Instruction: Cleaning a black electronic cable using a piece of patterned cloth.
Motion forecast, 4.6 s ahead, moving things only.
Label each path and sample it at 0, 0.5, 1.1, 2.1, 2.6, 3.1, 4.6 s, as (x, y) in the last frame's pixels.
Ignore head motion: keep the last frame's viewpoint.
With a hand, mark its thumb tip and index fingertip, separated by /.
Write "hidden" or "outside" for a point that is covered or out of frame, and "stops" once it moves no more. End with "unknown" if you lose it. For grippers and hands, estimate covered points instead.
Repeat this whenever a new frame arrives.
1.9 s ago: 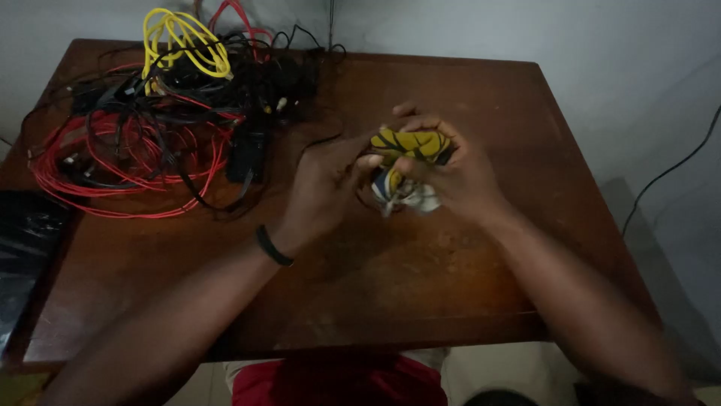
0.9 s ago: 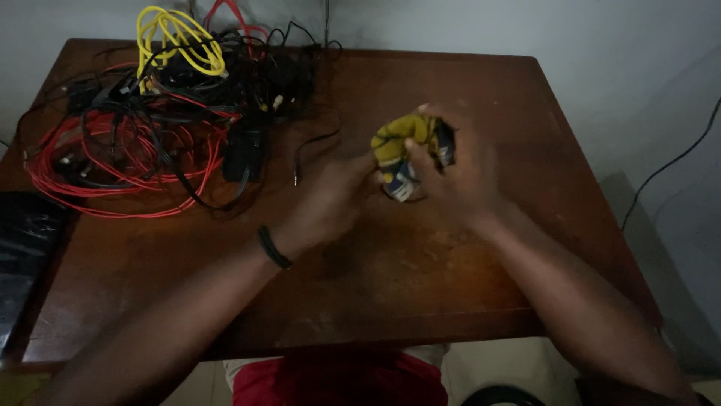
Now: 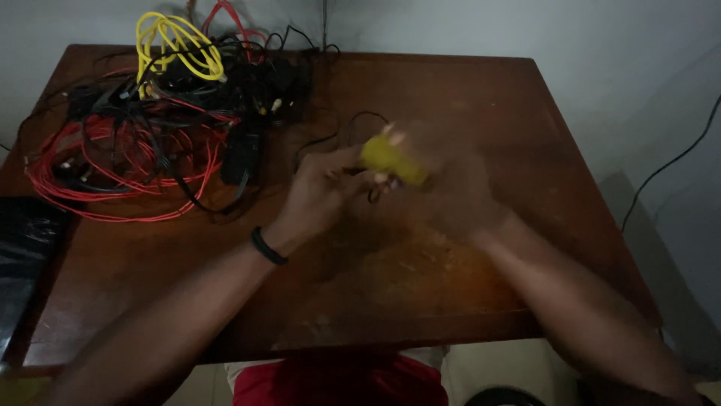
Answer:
yellow, blue and white patterned cloth: (394, 161) (410, 141) (393, 148) (436, 118) (410, 143) (437, 114) (411, 138)
short black USB cable: (375, 189) (370, 197) (370, 193) (377, 222) (369, 245) (368, 247) (383, 212)
left hand: (380, 175)/(393, 160) (384, 179)/(395, 168) (375, 166)/(380, 139) (368, 152)/(380, 126) (376, 163)/(382, 169) (373, 168)/(385, 159) (372, 169)/(371, 125)
right hand: (392, 183)/(394, 142) (387, 169)/(424, 89) (385, 159)/(397, 123) (421, 122)/(450, 95) (402, 151)/(417, 129) (425, 118)/(457, 98) (408, 154)/(445, 132)

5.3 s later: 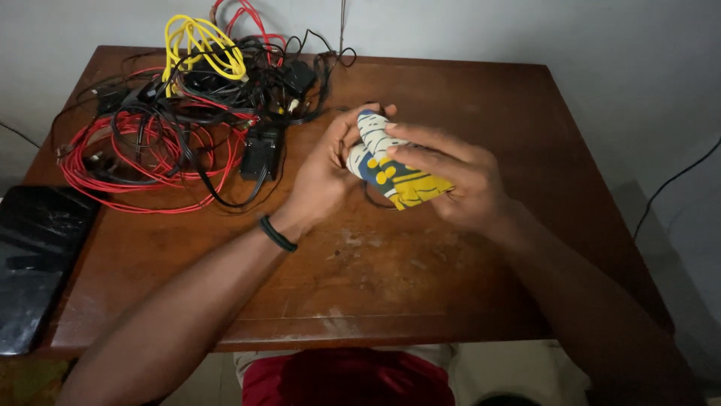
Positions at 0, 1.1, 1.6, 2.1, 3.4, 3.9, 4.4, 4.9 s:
yellow, blue and white patterned cloth: (392, 170) (420, 127) (419, 148) (438, 123) (431, 144) (416, 163) (445, 137) (435, 148)
short black USB cable: (373, 200) (389, 171) (374, 213) (393, 183) (375, 122) (373, 190) (385, 152) (383, 190)
left hand: (382, 170)/(377, 104) (393, 188)/(376, 95) (376, 171)/(386, 108) (376, 153)/(376, 96) (353, 126)/(356, 94) (382, 148)/(381, 147) (378, 152)/(385, 139) (390, 158)/(387, 157)
right hand: (430, 176)/(394, 150) (428, 135)/(430, 102) (431, 154)/(434, 117) (437, 135)/(455, 98) (428, 157)/(434, 116) (411, 171)/(417, 128) (431, 140)/(443, 106) (418, 158)/(432, 120)

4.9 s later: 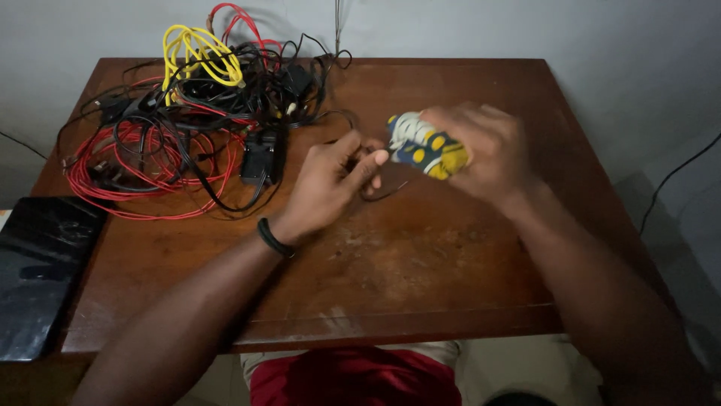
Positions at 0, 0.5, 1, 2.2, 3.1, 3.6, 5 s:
yellow, blue and white patterned cloth: (427, 145) (430, 142) (440, 128) (422, 136) (417, 151) (432, 128) (442, 112)
short black USB cable: (377, 189) (381, 203) (389, 185) (385, 225) (410, 232) (398, 235) (359, 227)
left hand: (383, 157)/(380, 157) (396, 172)/(398, 133) (397, 187)/(406, 141) (395, 184)/(393, 144) (394, 170)/(382, 153) (396, 177)/(401, 154) (365, 148)/(367, 153)
right hand: (411, 156)/(422, 118) (416, 148)/(427, 111) (437, 131)/(443, 102) (424, 144)/(422, 110) (405, 156)/(415, 122) (426, 129)/(433, 97) (450, 115)/(449, 82)

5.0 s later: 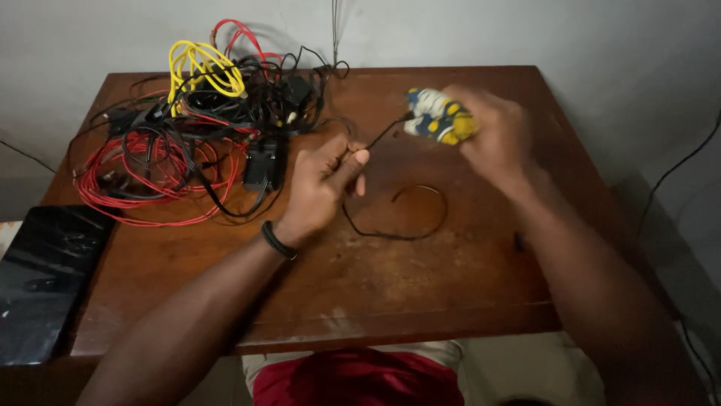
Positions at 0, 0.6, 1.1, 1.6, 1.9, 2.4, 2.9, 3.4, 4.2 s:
yellow, blue and white patterned cloth: (439, 117) (455, 93) (455, 104) (438, 123) (439, 119) (441, 119) (435, 124) (428, 128) (434, 119)
short black USB cable: (359, 230) (357, 220) (371, 223) (370, 218) (371, 206) (372, 206) (371, 207) (361, 209) (363, 204)
left hand: (364, 153)/(366, 158) (356, 141)/(360, 145) (352, 138)/(358, 141) (355, 140)/(361, 143) (348, 135)/(355, 134) (352, 138)/(361, 137) (355, 141)/(362, 140) (349, 140)/(356, 144) (348, 136)/(352, 140)
right hand: (447, 120)/(445, 88) (450, 103)/(442, 91) (457, 107)/(456, 92) (438, 125)/(437, 91) (458, 100)/(439, 88) (448, 102)/(446, 79) (438, 114)/(437, 93) (429, 118)/(430, 103) (439, 119)/(450, 97)

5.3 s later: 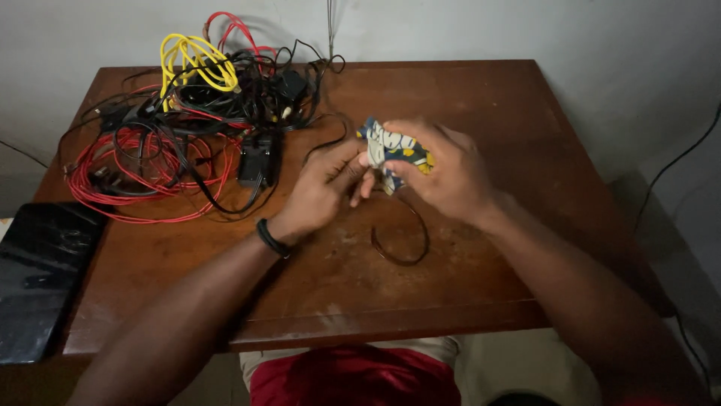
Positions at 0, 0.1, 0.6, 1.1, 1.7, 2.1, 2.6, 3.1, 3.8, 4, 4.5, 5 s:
yellow, blue and white patterned cloth: (394, 152) (396, 155) (409, 156) (431, 125) (421, 136) (417, 140) (404, 143) (412, 140) (416, 131) (427, 120) (384, 150) (412, 131)
short black USB cable: (412, 212) (413, 212) (411, 212) (396, 193) (383, 192) (380, 188) (384, 199) (385, 229) (371, 233) (375, 230) (380, 223) (382, 230)
left hand: (369, 155)/(380, 168) (372, 157)/(379, 168) (367, 155)/(387, 147) (357, 145)/(370, 140) (366, 152)/(358, 150) (363, 143)/(350, 152) (361, 143)/(350, 164) (376, 166)/(383, 185) (363, 148)/(374, 155) (359, 145)/(370, 153) (357, 146)/(378, 141) (376, 158)/(389, 135)
right hand: (391, 165)/(391, 125) (392, 163)/(391, 128) (412, 137)/(401, 131) (443, 100)/(430, 96) (429, 114)/(419, 109) (417, 124)/(411, 107) (394, 159)/(396, 112) (402, 142)/(405, 106) (405, 137)/(414, 97) (424, 119)/(441, 83) (394, 162)/(385, 129) (420, 142)/(420, 115)

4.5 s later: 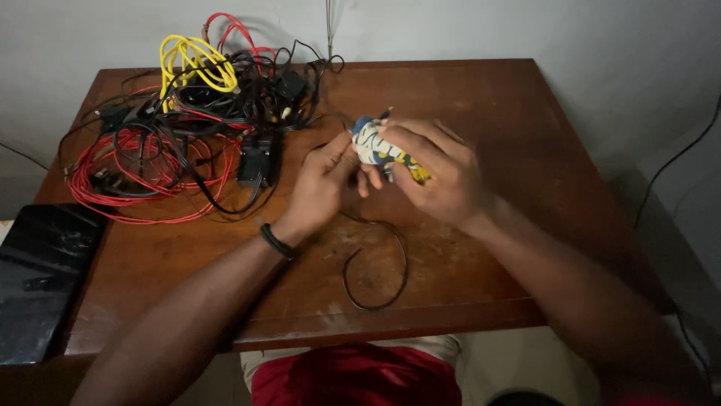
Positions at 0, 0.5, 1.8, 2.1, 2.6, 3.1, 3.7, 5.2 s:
yellow, blue and white patterned cloth: (385, 149) (413, 130) (383, 159) (386, 156) (410, 136) (412, 139) (394, 161) (388, 165)
short black USB cable: (381, 222) (382, 230) (378, 226) (378, 225) (387, 207) (384, 197) (388, 195) (386, 241)
left hand: (358, 145)/(379, 141) (377, 157)/(390, 134) (364, 157)/(387, 125) (367, 160)/(387, 127) (367, 158)/(384, 123) (376, 162)/(386, 126) (363, 150)/(380, 127) (367, 152)/(386, 128)
right hand: (395, 161)/(386, 128) (421, 142)/(421, 115) (399, 162)/(377, 141) (407, 156)/(381, 137) (426, 140)/(415, 103) (418, 147)/(414, 101) (401, 160)/(386, 134) (411, 159)/(380, 145)

